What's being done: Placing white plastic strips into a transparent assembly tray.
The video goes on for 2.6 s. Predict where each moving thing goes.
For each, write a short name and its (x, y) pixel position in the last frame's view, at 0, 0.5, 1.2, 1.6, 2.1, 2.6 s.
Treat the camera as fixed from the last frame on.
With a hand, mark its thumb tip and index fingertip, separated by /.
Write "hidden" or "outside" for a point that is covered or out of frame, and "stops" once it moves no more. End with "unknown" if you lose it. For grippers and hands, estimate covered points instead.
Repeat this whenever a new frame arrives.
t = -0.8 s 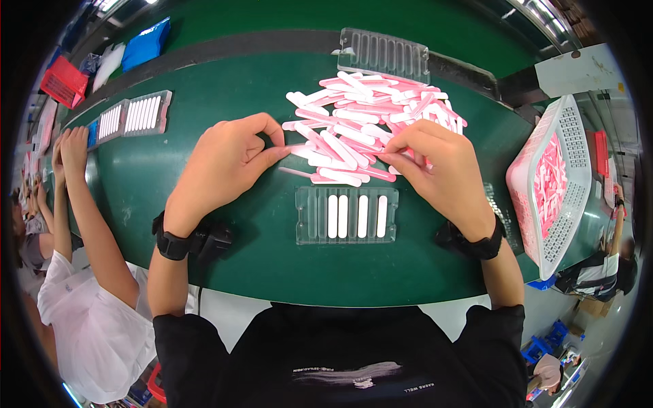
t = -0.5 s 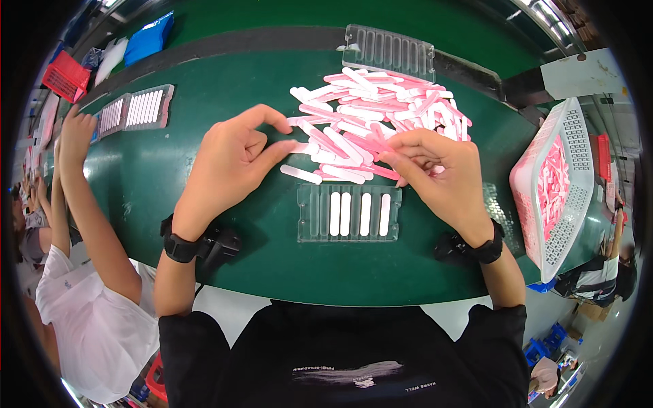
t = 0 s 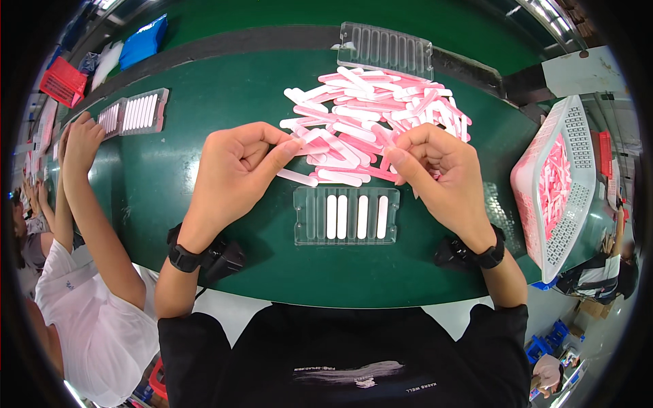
white and pink plastic strip: (299, 144) (298, 152) (308, 195) (309, 219) stops
white and pink plastic strip: (385, 139) (390, 145) (373, 199) (372, 217) stops
white and pink plastic strip: (297, 177) (297, 177) (297, 177) (297, 177) (299, 181) (328, 162)
white and pink plastic strip: hidden hidden (388, 150) (388, 150) (397, 145) (375, 155)
left hand: (292, 144)/(288, 153) (286, 157)/(279, 165) (312, 219)/(308, 198) (306, 255)/(308, 222) (280, 182)/(272, 174) (312, 176)/(302, 178)
right hand: (390, 155)/(393, 157) (386, 163)/(391, 163) (378, 245)/(378, 216) (395, 227)/(398, 222) (406, 155)/(408, 139) (390, 170)/(381, 171)

